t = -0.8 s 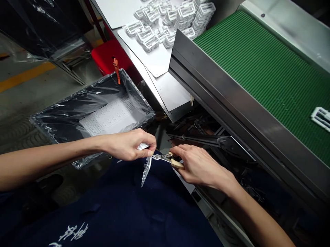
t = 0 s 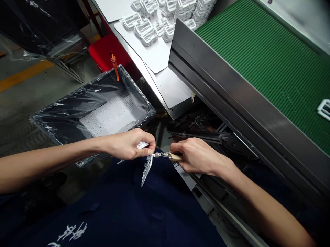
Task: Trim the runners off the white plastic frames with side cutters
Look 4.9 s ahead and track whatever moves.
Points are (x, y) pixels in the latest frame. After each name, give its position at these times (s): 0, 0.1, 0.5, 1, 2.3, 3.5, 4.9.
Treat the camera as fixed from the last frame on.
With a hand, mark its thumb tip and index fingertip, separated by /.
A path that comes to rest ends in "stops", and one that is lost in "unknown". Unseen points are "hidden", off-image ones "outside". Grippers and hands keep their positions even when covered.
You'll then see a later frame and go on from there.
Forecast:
side cutters with tan handles: (169, 156) (170, 154) (174, 142) (183, 146) (171, 154) (199, 142) (191, 139)
stack of white plastic frames: (142, 145) (142, 145) (140, 152) (135, 156) (135, 158) (158, 143) (164, 146)
white plastic frame: (147, 169) (147, 169) (149, 167) (149, 157) (147, 157) (193, 148) (180, 148)
left hand: (153, 153)/(149, 155) (154, 152)/(149, 154) (157, 163)/(157, 154) (154, 143)/(163, 141) (150, 145)/(162, 147) (173, 130)/(174, 131) (176, 127)/(176, 133)
right hand: (182, 157)/(180, 159) (179, 157)/(180, 158) (167, 147)/(171, 151) (177, 151)/(179, 149) (177, 157)/(175, 158) (203, 151)/(189, 147) (185, 150)/(181, 145)

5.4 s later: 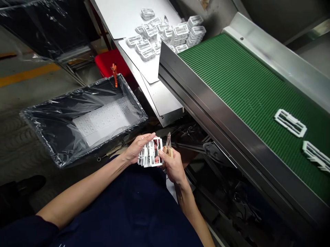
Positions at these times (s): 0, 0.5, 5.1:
side cutters with tan handles: (168, 145) (158, 142) hidden
left hand: (155, 134)/(158, 141) (144, 135)/(146, 133) unknown
right hand: (160, 151)/(159, 152) (152, 145)/(153, 146) unknown

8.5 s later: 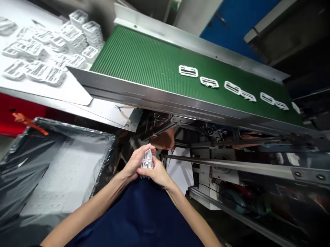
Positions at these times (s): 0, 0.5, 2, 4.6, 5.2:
stack of white plastic frames: (147, 161) (127, 175) (55, 164) (12, 51) (7, 43)
left hand: (151, 145)/(154, 148) (132, 173)/(136, 166) (56, 153)/(60, 154) (48, 91)/(49, 89) (47, 92)/(50, 89)
right hand: (138, 171)/(142, 157) (119, 187)/(119, 179) (72, 174)/(7, 150) outside outside

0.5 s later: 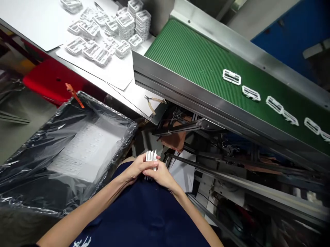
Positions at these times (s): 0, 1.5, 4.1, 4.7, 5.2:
stack of white plastic frames: (151, 163) (97, 135) (75, 29) (74, 21) (74, 21)
left hand: (158, 162)/(159, 157) (99, 126)/(101, 128) (95, 70)/(96, 69) (94, 70)/(96, 69) unknown
right hand: (143, 172)/(143, 165) (108, 148)/(70, 113) (63, 28)/(65, 5) outside unknown

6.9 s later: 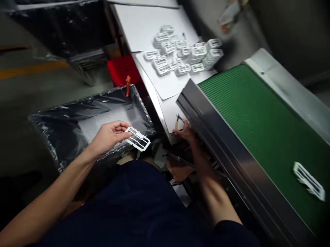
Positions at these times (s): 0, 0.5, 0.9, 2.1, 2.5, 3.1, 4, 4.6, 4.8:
side cutters with tan handles: (179, 123) (177, 148) (176, 151) (169, 160) (165, 164) (160, 169) (168, 184) stops
white plastic frame: (137, 139) (142, 151) (149, 156) (149, 165) (147, 171) (145, 176) (143, 195) (145, 195) (146, 197)
left hand: (135, 133)/(133, 127) (137, 146)/(137, 141) (147, 153)/(147, 147) (150, 158)/(142, 163) unknown
right hand: (173, 130)/(181, 122) (177, 146)/(174, 150) (169, 161)/(170, 161) (158, 172)/(164, 166) unknown

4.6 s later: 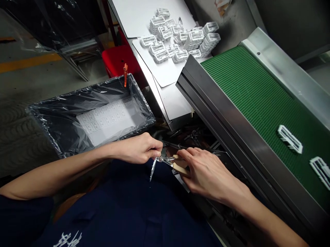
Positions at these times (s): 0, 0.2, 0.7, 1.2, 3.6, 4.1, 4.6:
side cutters with tan handles: (173, 163) (174, 164) (189, 155) (178, 156) hidden hidden hidden
white plastic frame: (153, 169) (153, 170) (154, 161) (153, 159) (155, 160) (154, 155) (152, 158)
left hand: (160, 155)/(157, 160) (160, 156)/(157, 161) (163, 154)/(167, 150) (161, 137)/(174, 152) (162, 143)/(169, 152) (159, 138)/(168, 146) (158, 142)/(163, 144)
right hand: (186, 172)/(180, 162) (187, 170)/(185, 165) (191, 162)/(191, 162) (184, 162)/(180, 152) unknown

